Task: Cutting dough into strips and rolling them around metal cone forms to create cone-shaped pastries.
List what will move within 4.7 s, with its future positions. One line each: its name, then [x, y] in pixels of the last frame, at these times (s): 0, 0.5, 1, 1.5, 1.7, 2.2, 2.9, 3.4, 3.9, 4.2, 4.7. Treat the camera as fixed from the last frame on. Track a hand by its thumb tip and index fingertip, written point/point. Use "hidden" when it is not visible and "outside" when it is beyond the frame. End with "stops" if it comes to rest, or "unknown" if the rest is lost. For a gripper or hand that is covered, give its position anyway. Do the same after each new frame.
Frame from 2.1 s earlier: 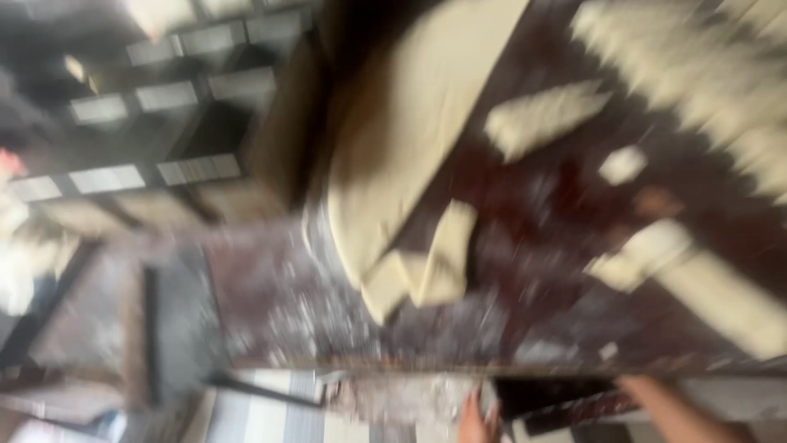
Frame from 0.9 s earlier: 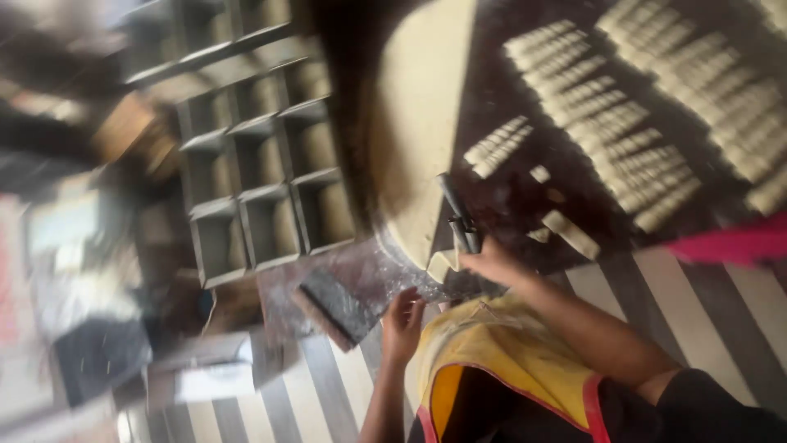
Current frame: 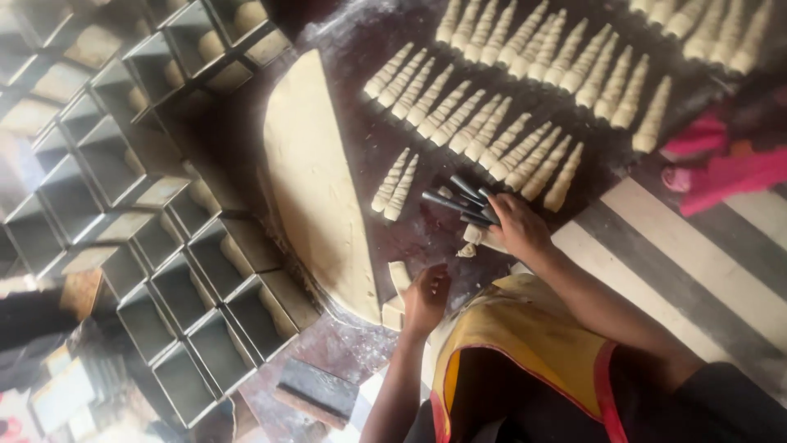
bunch of dark metal cone forms: [470, 203] [477, 186] [479, 218] stops
metal cone form: hidden hidden [395, 275] [345, 316] [349, 315] [336, 307] [339, 305] [342, 310] [346, 324] stops
flat dough strip: [397, 293] [397, 293] [397, 293] [405, 279] [390, 288] [384, 305] [372, 294] [378, 294] stops
left hand: [447, 279]/[444, 267] [462, 268]/[456, 258] [407, 284]/[417, 271] [354, 336]/[354, 316] [339, 332]/[342, 315] [324, 330]/[324, 313] [334, 333]/[340, 317] [334, 332]/[349, 319] [330, 335]/[348, 331] stops
right hand: [494, 230]/[494, 196] [499, 218]/[502, 204] [440, 292]/[416, 295] [388, 265]/[395, 259] [381, 267]/[378, 253] [365, 284]/[355, 276] [356, 273]/[345, 263] [365, 271]/[354, 264] [372, 276]/[364, 272] [369, 280]/[359, 274] [373, 274]/[364, 270]

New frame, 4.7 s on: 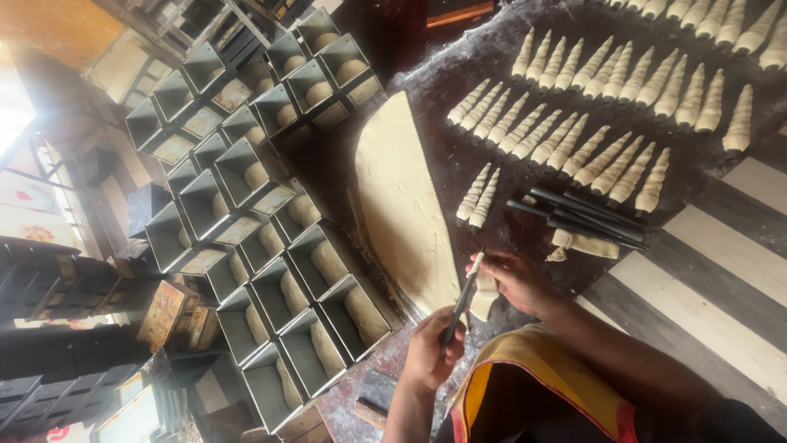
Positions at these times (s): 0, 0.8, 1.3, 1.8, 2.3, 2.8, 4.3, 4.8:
metal cone form: [462, 302] [471, 299] [468, 288] [473, 278] [482, 273] [496, 271] [499, 264] [500, 253]
flat dough strip: [483, 293] [491, 284] [486, 279] [487, 267] [498, 262] [505, 260] [504, 259] [503, 249]
left hand: [449, 316]/[466, 310] [453, 310]/[470, 305] [448, 306]/[451, 296] [441, 305]/[452, 299] [454, 297]/[468, 293] [455, 296]/[469, 289] [469, 290]/[470, 287] [466, 289]/[466, 287]
right hand: [485, 262]/[474, 261] [492, 260]/[475, 239] [487, 267]/[478, 227] [484, 271]/[470, 251] [492, 278]/[480, 264] [493, 277]/[480, 267] [494, 277]/[486, 262] [489, 278]/[478, 262]

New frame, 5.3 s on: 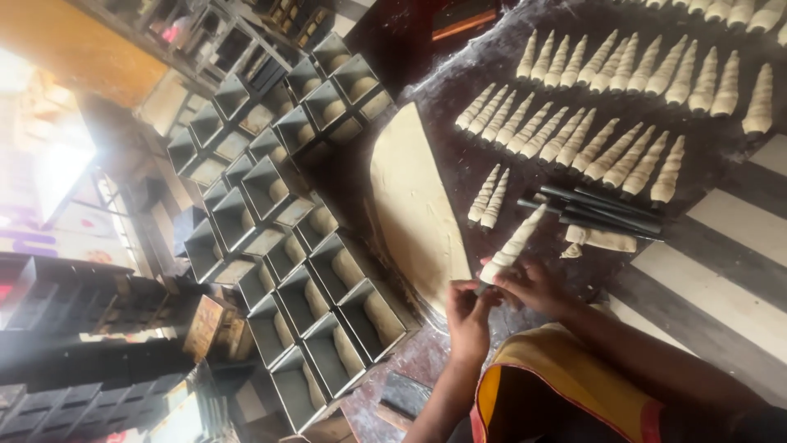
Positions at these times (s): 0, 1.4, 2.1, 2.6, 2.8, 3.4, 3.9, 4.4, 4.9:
metal cone form: [510, 251] [506, 234] [511, 247] [503, 247] [531, 229] [484, 189] [460, 197] [467, 185] [467, 185]
flat dough strip: [513, 247] [506, 234] [511, 247] [503, 247] [531, 229] [484, 189] [460, 197] [467, 185] [467, 185]
dough scraper with wooden handle: [403, 399] [403, 399] [403, 399] [403, 399] [403, 399] [403, 399] [403, 399] [410, 400] outside
left hand: [483, 290]/[479, 285] [489, 277]/[482, 276] [527, 266]/[498, 253] [505, 269]/[493, 270] [530, 259]/[518, 256] [487, 216]/[474, 214] [465, 226]/[449, 218] [417, 427]/outside outside
right hand: [497, 279]/[488, 263] [503, 273]/[501, 269] [517, 291]/[519, 288] [535, 272]/[521, 262] [537, 261]/[524, 256] [565, 232]/[550, 224] [605, 227]/[594, 225] [570, 252]/[561, 254] [535, 258]/[527, 257]

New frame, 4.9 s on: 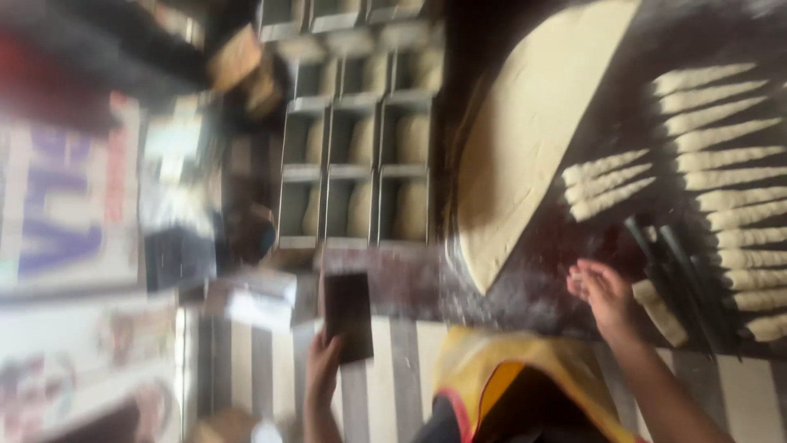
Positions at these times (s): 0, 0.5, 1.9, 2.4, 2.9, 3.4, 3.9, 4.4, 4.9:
dough scraper with wooden handle: [348, 316] [561, 120] [565, 175] [454, 270] [403, 312] [562, 100] outside [543, 177] [519, 187]
left hand: [344, 336]/[343, 326] [514, 166]/[504, 138] [507, 219]/[529, 170] [428, 306]/[437, 263] [391, 337]/[396, 290] [519, 149]/[518, 98] [594, 50]/outside [487, 229]/[501, 183] [477, 232]/[495, 183]
right hand: [586, 275]/[580, 267] [598, 173]/[602, 160] [506, 236]/[519, 198] [475, 244]/[489, 217] [472, 287]/[479, 265] [555, 202]/[557, 189] [591, 67]/[609, 28] [566, 116]/[574, 89] [483, 234]/[494, 203]

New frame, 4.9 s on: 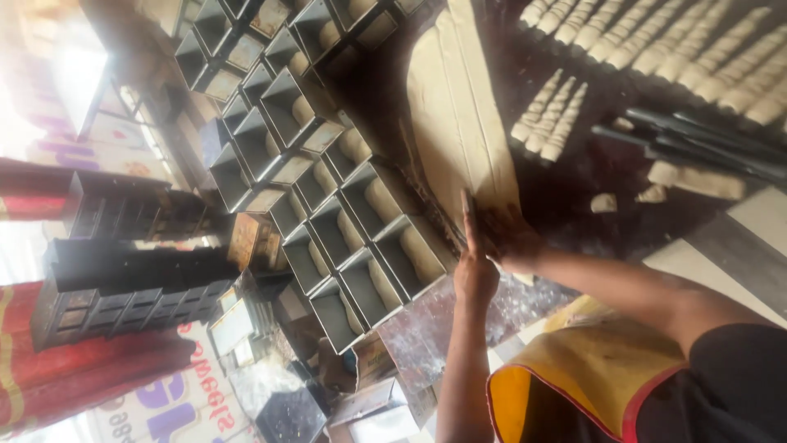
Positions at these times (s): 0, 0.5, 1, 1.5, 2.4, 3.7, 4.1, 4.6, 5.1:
dough scraper with wooden handle: [470, 221] [458, 390] [467, 316] [417, 101] [449, 127] [410, 399] [355, 242] [396, 75] [395, 131]
left hand: [482, 263]/[461, 217] [471, 380]/[447, 353] [479, 319]/[449, 285] [439, 187]/[407, 149] [466, 244]/[441, 200] [451, 424]/[428, 392] [417, 252]/[383, 218] [431, 128]/[401, 93] [436, 216]/[410, 173]
right hand: [491, 256]/[478, 225] [476, 276]/[466, 252] [516, 281]/[507, 267] [479, 178]/[468, 154] [452, 114]/[441, 88] [446, 264]/[438, 240] [458, 231]/[451, 210] [428, 140]/[425, 112] [427, 146]/[418, 116]

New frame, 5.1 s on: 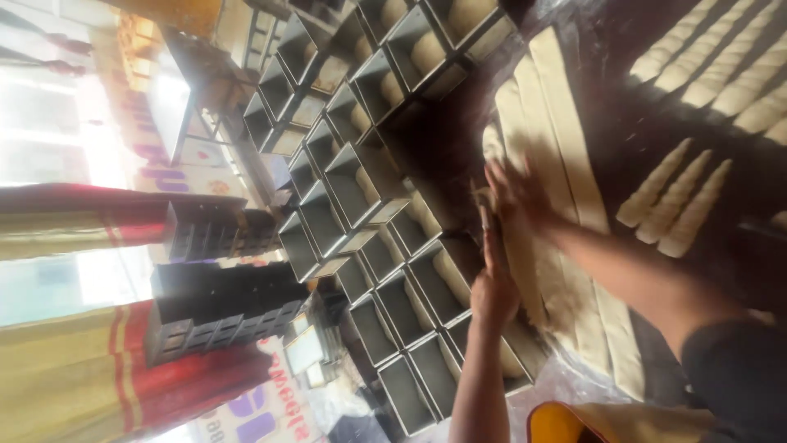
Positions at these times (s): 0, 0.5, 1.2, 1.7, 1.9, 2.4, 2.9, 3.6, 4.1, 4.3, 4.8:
dough scraper with wooden handle: [489, 231] [482, 300] outside outside [433, 441] [492, 414] stops
thin dough scrap: hidden [472, 222] [484, 249] [498, 325] [526, 383] [549, 382] stops
metal cone form: hidden hidden hidden hidden hidden hidden [702, 230] [743, 234] [577, 275] [606, 333] [599, 323]
left hand: [504, 276]/[479, 231] [514, 290]/[477, 255] outside outside/[440, 431] [462, 410]/[441, 392] unknown
right hand: [495, 199]/[487, 170] [497, 258]/[494, 230] [494, 265]/[493, 249] [510, 320]/[509, 312] [541, 347]/[536, 344] [636, 315]/[637, 301] [730, 260]/[737, 242] [771, 272]/[751, 255] [618, 246]/[599, 223] [590, 83]/[583, 78] [581, 92]/[585, 85]

